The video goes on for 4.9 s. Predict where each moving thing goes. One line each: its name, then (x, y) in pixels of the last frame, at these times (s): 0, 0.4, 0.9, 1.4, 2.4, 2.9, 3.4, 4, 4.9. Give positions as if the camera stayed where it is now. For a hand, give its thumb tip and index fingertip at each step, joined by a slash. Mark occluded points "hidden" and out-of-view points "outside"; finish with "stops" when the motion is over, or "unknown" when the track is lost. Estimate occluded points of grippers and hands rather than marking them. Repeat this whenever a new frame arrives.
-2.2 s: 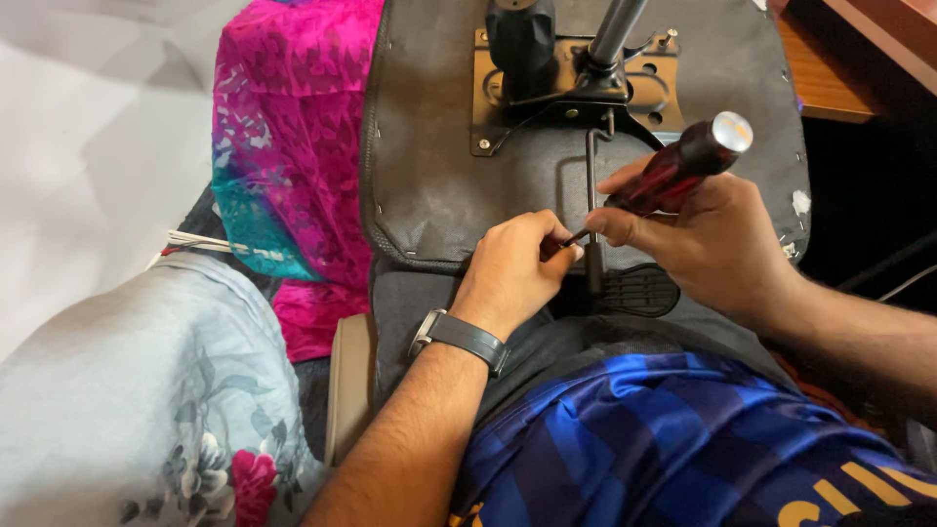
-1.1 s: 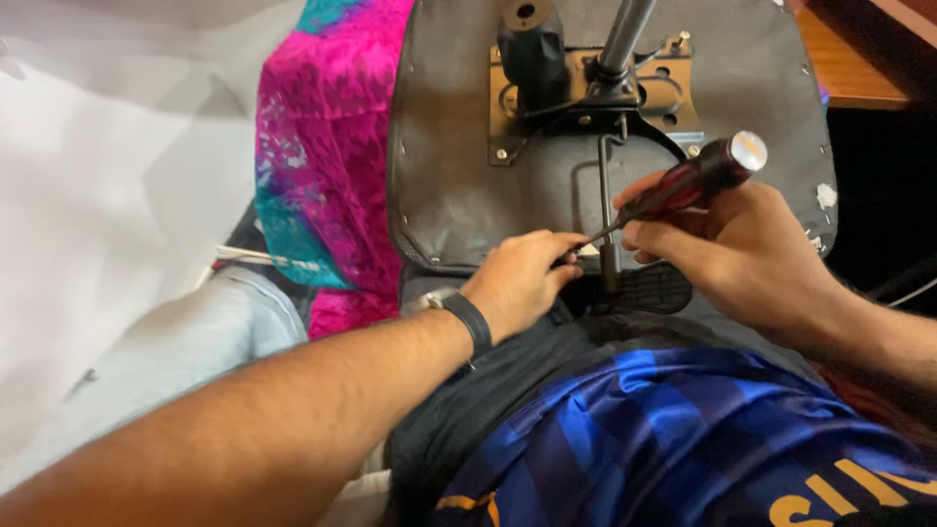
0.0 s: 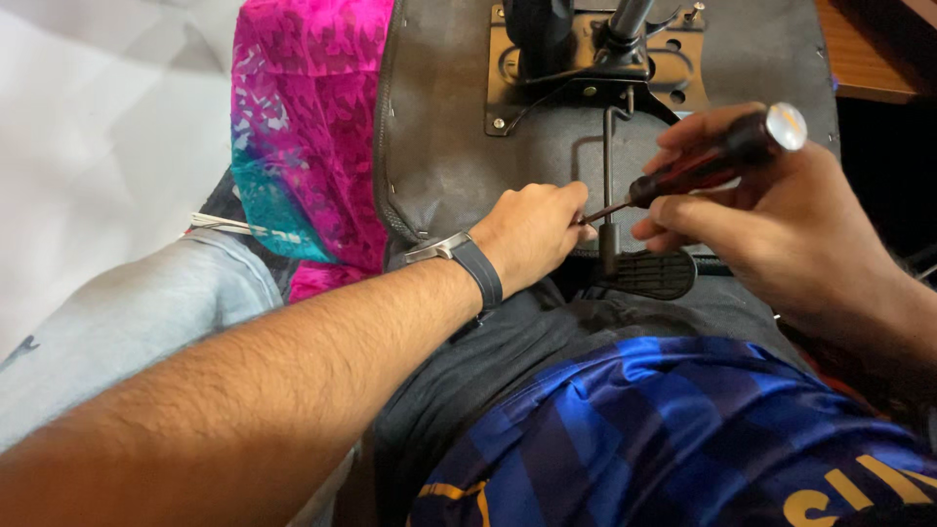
red and black screwdriver: (691, 168) (693, 158) (710, 144) (712, 135) (685, 147) (687, 153) (687, 155) (683, 138) (672, 154)
left hand: (596, 229)/(572, 216) (586, 236)/(583, 221) (602, 223)/(580, 212) (588, 222)/(587, 218) (576, 234)/(575, 224) (585, 231)/(569, 221) (591, 230)/(561, 217) (589, 234)/(573, 224) (579, 237)/(584, 219)
right hand: (663, 203)/(660, 149) (663, 183)/(666, 152) (681, 163)/(679, 121) (719, 143)/(695, 114) (713, 169)/(737, 55) (707, 149)/(733, 72) (710, 164)/(724, 81) (720, 141)/(748, 55) (683, 172)/(726, 92)

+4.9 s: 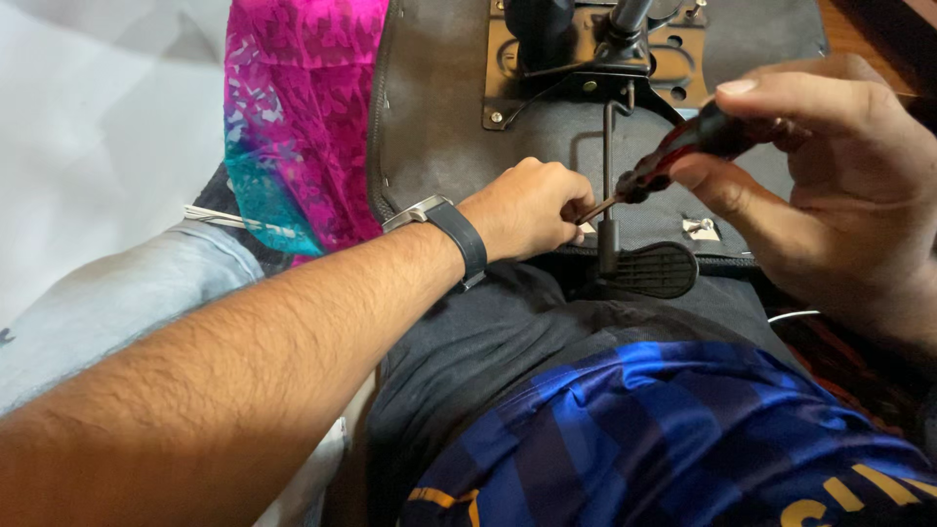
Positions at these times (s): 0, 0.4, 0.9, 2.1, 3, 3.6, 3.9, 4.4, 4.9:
red and black screwdriver: (679, 151) (681, 133) (673, 137) (678, 143) (675, 167) (690, 149) (688, 155) (696, 135) (698, 131)
left hand: (581, 234)/(586, 216) (575, 239)/(585, 215) (589, 231)/(576, 215) (586, 233)/(574, 221) (573, 226)/(579, 217) (588, 225)/(563, 202) (587, 238)/(588, 222) (587, 225)/(570, 215) (587, 224)/(586, 216)
right hand: (689, 170)/(738, 87) (714, 130)/(752, 43) (720, 132)/(736, 65) (711, 153)/(744, 67) (695, 188)/(718, 118) (743, 151)/(762, 84) (724, 148)/(757, 64) (740, 131)/(770, 70) (745, 117)/(766, 51)

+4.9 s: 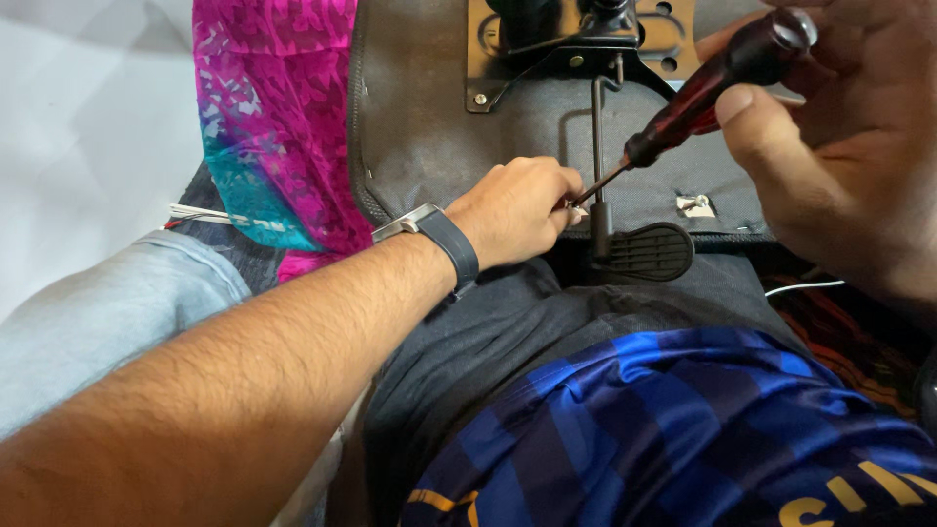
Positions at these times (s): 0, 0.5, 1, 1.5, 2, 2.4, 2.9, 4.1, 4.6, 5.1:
red and black screwdriver: (688, 111) (684, 112) (684, 128) (671, 141) (662, 155) (665, 162) (682, 150) (668, 134) (674, 115) (672, 128)
left hand: (581, 212)/(579, 203) (586, 214)/(562, 198) (586, 215)/(576, 208) (583, 218)/(577, 210) (589, 213)/(571, 209) (572, 213)/(577, 208) (586, 217)/(575, 209) (584, 217)/(562, 206) (585, 207)/(569, 199) (564, 221)/(567, 217)
right hand: (738, 94)/(757, 23) (730, 106)/(762, 37) (710, 129)/(764, 37) (699, 149)/(683, 80) (682, 189)/(711, 96) (694, 183)/(712, 103) (722, 148)/(752, 74) (703, 132)/(766, 8) (722, 118)/(749, 33) (720, 124)/(729, 71)

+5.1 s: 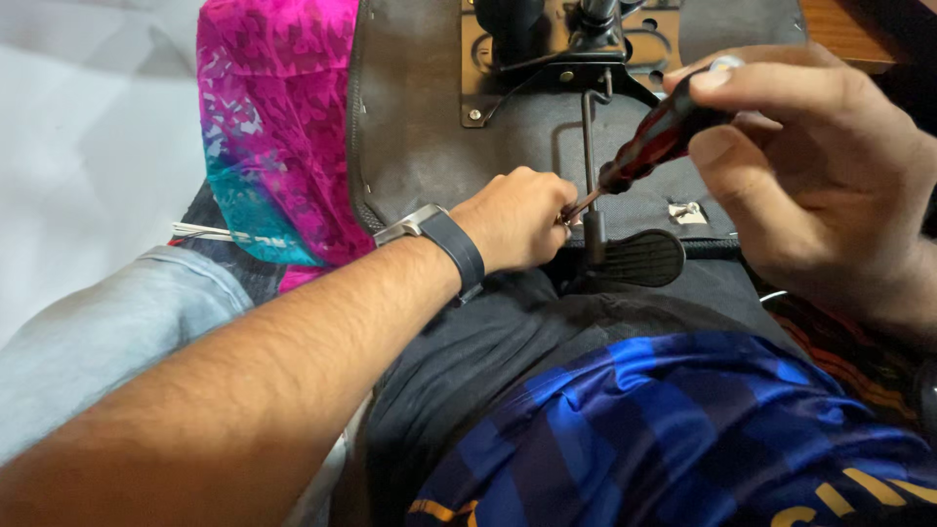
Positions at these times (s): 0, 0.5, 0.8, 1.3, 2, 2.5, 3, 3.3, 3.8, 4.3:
red and black screwdriver: (656, 141) (672, 163) (659, 134) (646, 157) (643, 157) (639, 160) (655, 146) (657, 152) (649, 158) (647, 154)
left hand: (557, 230)/(560, 226) (578, 221)/(558, 211) (564, 217)/(575, 204) (576, 223)/(561, 209) (579, 222)/(572, 212) (573, 226)/(570, 214) (555, 232)/(568, 220) (555, 218)/(566, 218) (562, 220)/(575, 216) (564, 221)/(573, 214)
right hand: (703, 136)/(709, 85) (662, 187)/(724, 98) (677, 142)/(709, 64) (673, 177)/(731, 74) (651, 195)/(679, 111) (646, 210)/(672, 114) (677, 160)/(705, 70) (656, 186)/(688, 93) (660, 189)/(670, 113) (662, 188)/(686, 105)

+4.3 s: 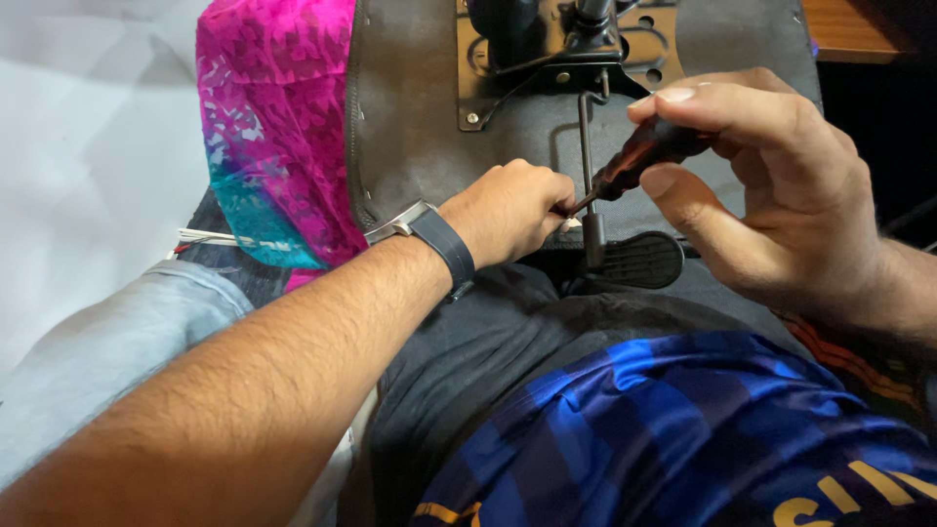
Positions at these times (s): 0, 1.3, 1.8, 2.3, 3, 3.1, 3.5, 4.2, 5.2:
left hand: (561, 219)/(570, 212) (558, 222)/(562, 218) (562, 221)/(562, 216) (573, 220)/(552, 203) (572, 227)/(555, 194) (558, 213)/(565, 201) (571, 230)/(566, 220) (572, 212)/(568, 205) (580, 244)/(569, 215)
right hand: (654, 187)/(674, 105) (650, 196)/(694, 89) (674, 174)/(698, 97) (667, 185)/(695, 97) (658, 182)/(688, 99) (661, 184)/(714, 74) (660, 176)/(682, 90) (663, 177)/(692, 93) (668, 182)/(698, 109)

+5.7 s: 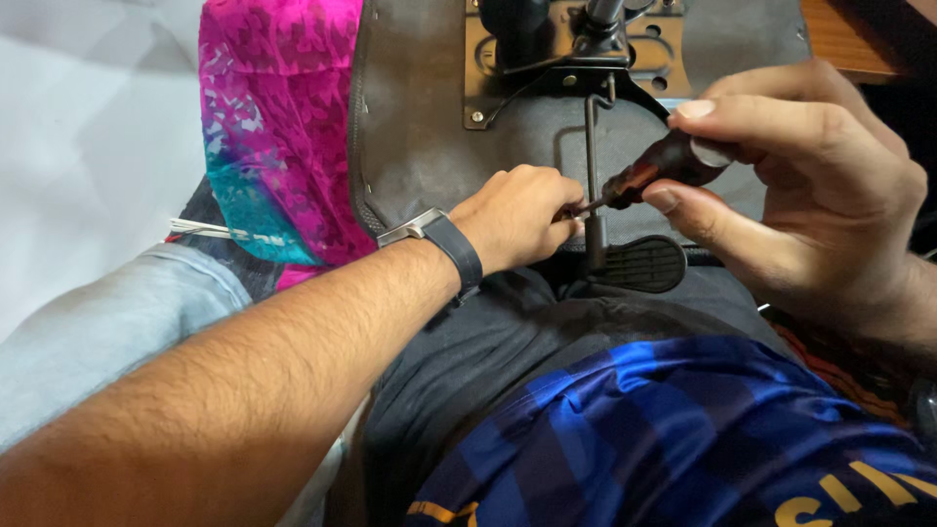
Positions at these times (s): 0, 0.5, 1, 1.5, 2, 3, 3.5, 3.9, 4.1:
red and black screwdriver: (653, 168) (663, 156) (666, 152) (669, 156) (660, 161) (645, 174) (648, 175) (652, 159) (645, 157)
left hand: (578, 229)/(572, 217) (570, 228)/(575, 218) (571, 228)/(571, 218) (564, 236)/(566, 223) (552, 225)/(568, 221) (558, 220)/(565, 212) (576, 225)/(558, 203) (556, 220)/(573, 218) (559, 218)/(573, 215)
right hand: (659, 200)/(697, 111) (681, 176)/(712, 90) (696, 157)/(740, 63) (703, 160)/(753, 79) (686, 179)/(744, 95) (650, 222)/(682, 151) (657, 220)/(681, 151) (659, 201)/(697, 121) (661, 189)/(681, 117)

